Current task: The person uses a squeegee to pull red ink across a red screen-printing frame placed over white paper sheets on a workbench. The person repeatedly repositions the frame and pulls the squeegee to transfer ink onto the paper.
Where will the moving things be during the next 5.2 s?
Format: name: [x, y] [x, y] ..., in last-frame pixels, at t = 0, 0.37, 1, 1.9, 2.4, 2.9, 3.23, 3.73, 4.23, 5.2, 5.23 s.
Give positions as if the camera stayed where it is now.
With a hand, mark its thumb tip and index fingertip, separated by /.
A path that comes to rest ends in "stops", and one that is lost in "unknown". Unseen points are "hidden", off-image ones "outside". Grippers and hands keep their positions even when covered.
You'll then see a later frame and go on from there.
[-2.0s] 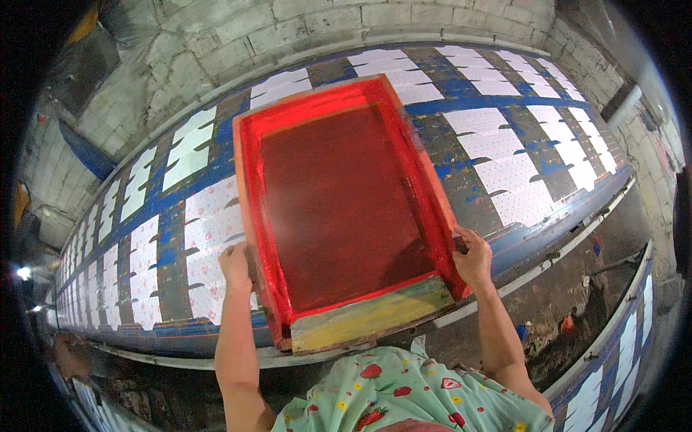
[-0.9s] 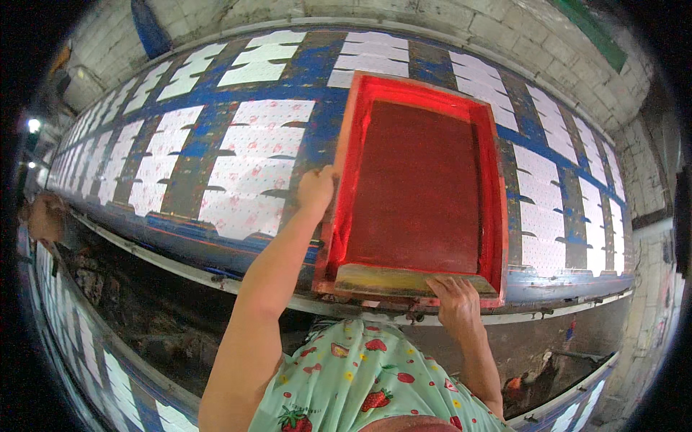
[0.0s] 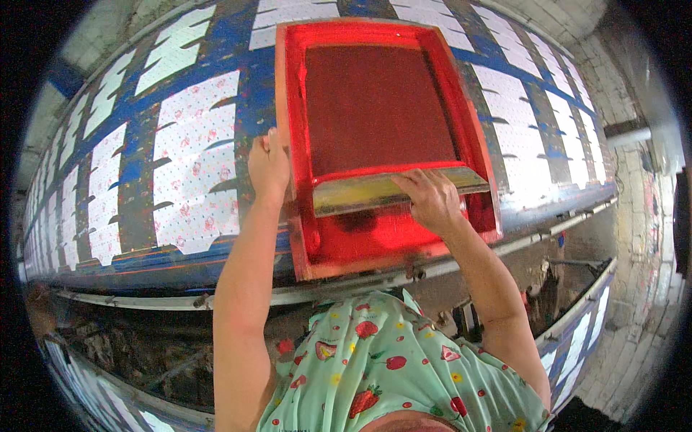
red screen-printing frame: [381, 135] [377, 132] [371, 130] [383, 139] [372, 132] [387, 133] [387, 134] [433, 123] [504, 130] [496, 137] [497, 138]
paint-stained wooden squeegee: [400, 189] [375, 84] [368, 35] [407, 225] [414, 246] [387, 245] [397, 250] [440, 235] [515, 221] [539, 218] [539, 218]
left hand: [273, 129]/[273, 142] [258, 140]/[260, 155] [257, 145]/[256, 165] [271, 125]/[265, 138] [262, 136]/[251, 144] [250, 147]/[238, 154] [244, 143]/[236, 157] [260, 117]/[269, 141] [403, 112]/[398, 124] [440, 125]/[420, 135] [441, 127]/[422, 138]
right hand: [417, 195]/[397, 176] [385, 88]/[370, 78] [375, 36]/[364, 28] [413, 230]/[400, 215] [425, 268]/[426, 241] [474, 201]/[481, 177] [479, 197]/[481, 178] [510, 183]/[510, 166] [550, 185]/[552, 169] [554, 220]/[551, 209] [552, 225]/[547, 214]

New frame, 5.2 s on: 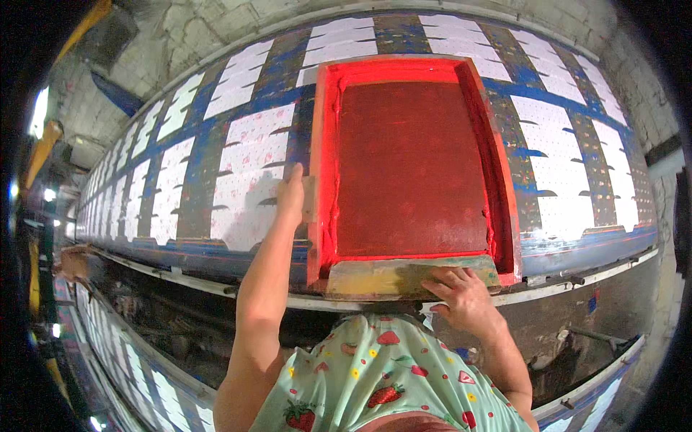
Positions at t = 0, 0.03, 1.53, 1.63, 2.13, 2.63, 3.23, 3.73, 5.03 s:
red screen-printing frame: [411, 167] [410, 169] [400, 158] [399, 158] [397, 150] [402, 160] [404, 170] [413, 165] [426, 162]
paint-stained wooden squeegee: [412, 278] [412, 278] [406, 111] [404, 93] [402, 65] [412, 122] [422, 252] [417, 272] [412, 277]
left hand: [297, 165]/[300, 175] [298, 168]/[301, 178] [303, 204]/[301, 193] [302, 207]/[301, 197] [303, 210]/[298, 200] [306, 196]/[299, 189] [313, 187]/[304, 179] [321, 189]/[306, 185] [298, 195]/[288, 193]
right hand: [451, 286]/[443, 267] [443, 292]/[432, 275] [413, 114]/[400, 104] [408, 96]/[399, 89] [409, 66]/[400, 60] [418, 121]/[415, 117] [432, 258]/[424, 247] [423, 293]/[425, 271] [512, 239]/[513, 213]

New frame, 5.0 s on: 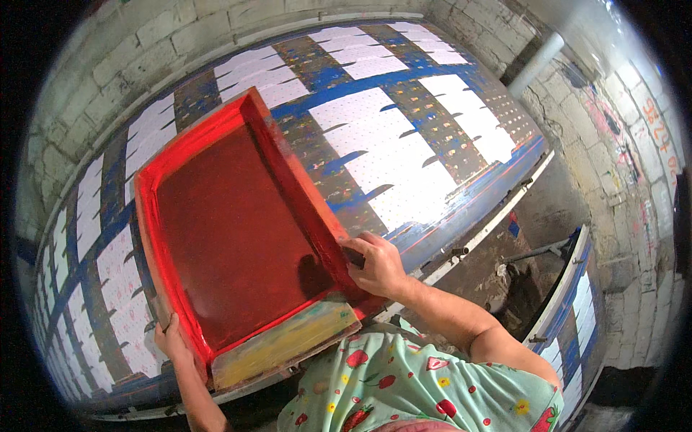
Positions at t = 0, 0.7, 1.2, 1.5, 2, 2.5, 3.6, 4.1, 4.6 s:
red screen-printing frame: [243, 235] [358, 167] [387, 155] [390, 159] [382, 164] [389, 165] [370, 161] [375, 163] [387, 159]
paint-stained wooden squeegee: [285, 343] [406, 261] [431, 242] [432, 241] [440, 227] [442, 230] [328, 81] [345, 103] [417, 198]
left hand: [169, 313]/[163, 312] [274, 247]/[258, 245] [318, 227]/[303, 227] [319, 226]/[307, 229] [328, 212]/[311, 220] [321, 213]/[303, 211] [316, 243]/[302, 238] [317, 232]/[302, 231] [315, 218]/[301, 216]
right hand: [356, 265]/[342, 241] [458, 190]/[449, 170] [473, 181]/[467, 165] [476, 178]/[473, 162] [453, 226]/[436, 219] [455, 232]/[436, 226] [334, 80]/[322, 78] [352, 102]/[346, 101] [425, 199]/[419, 198]

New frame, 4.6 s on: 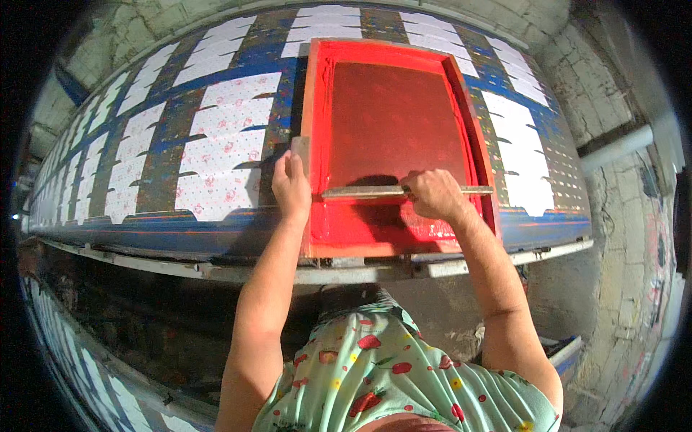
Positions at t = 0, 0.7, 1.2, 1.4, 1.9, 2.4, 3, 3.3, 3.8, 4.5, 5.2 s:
red screen-printing frame: [396, 138] [394, 137] [404, 141] [400, 142] [413, 143] [484, 139] [523, 157] [522, 160] [514, 156] [520, 153] [509, 151]
paint-stained wooden squeegee: [407, 191] [412, 241] [390, 241] [392, 245] [402, 245] [484, 230] [524, 236] [523, 235] [537, 224] [535, 225] [500, 96]
left hand: [295, 155]/[289, 152] [302, 161]/[287, 160] [286, 167]/[276, 170] [287, 171]/[278, 170] [286, 169]/[280, 167] [381, 152]/[369, 150] [460, 173]/[455, 167] [458, 174]/[450, 170] [461, 139]/[449, 130] [467, 145]/[463, 135] [459, 143]/[447, 134]
right hand: [415, 196]/[410, 193] [416, 281]/[413, 251] [483, 220]/[488, 204] [475, 218]/[483, 193] [491, 208]/[492, 184] [539, 201]/[541, 182] [560, 211]/[562, 195] [562, 213]/[563, 198] [551, 235]/[546, 221] [546, 233]/[536, 217] [506, 100]/[499, 92]

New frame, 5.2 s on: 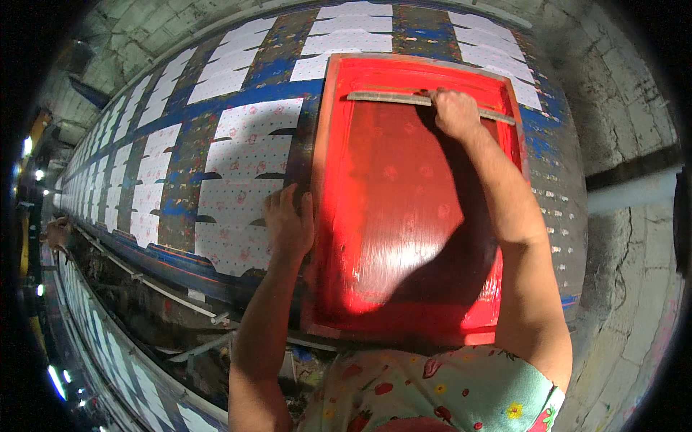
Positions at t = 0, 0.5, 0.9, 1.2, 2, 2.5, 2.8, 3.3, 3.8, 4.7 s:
red screen-printing frame: [416, 197] [414, 192] [418, 200] [424, 199] [431, 201] [346, 208] [244, 322] outside outside outside
paint-stained wooden squeegee: [431, 104] [434, 80] [434, 182] [430, 275] [414, 308] [404, 313] [389, 386] outside outside outside
left hand: [306, 196]/[293, 185] [305, 198]/[291, 187] [300, 183]/[294, 174] [297, 180]/[292, 173] [318, 220]/[302, 211] [251, 267]/[224, 262] [200, 396]/[185, 388] outside outside outside
right hand: [442, 109]/[432, 97] [442, 83]/[439, 76] [442, 193]/[445, 182] [446, 285]/[437, 267] [508, 279]/[525, 257] [511, 228]/[519, 199] [525, 221]/[527, 185] [386, 358]/[318, 359] [236, 410]/[210, 412] outside

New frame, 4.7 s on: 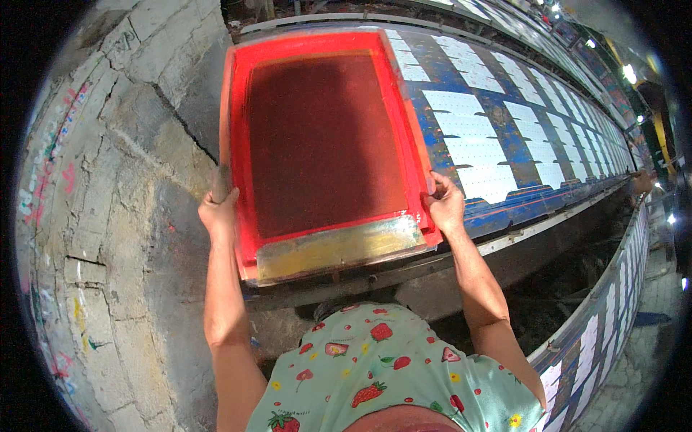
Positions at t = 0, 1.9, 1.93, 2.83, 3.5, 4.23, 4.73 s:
red screen-printing frame: [322, 149] [342, 166] [342, 167] [341, 166] [335, 161] [336, 168] [345, 169]
paint-stained wooden squeegee: [339, 246] [366, 251] [364, 250] [366, 234] [336, 85] [342, 117] [366, 226]
left hand: [235, 189]/[226, 190] [243, 203]/[248, 204] [244, 202]/[247, 202] [255, 172]/[247, 162] [245, 185]/[235, 176] [246, 181]/[240, 174] [252, 171]/[251, 178]
right hand: [423, 196]/[431, 176] [388, 264]/[376, 250] [385, 263]/[373, 248] [376, 239]/[357, 224] [338, 84]/[326, 81] [345, 115]/[340, 112] [375, 233]/[363, 223]

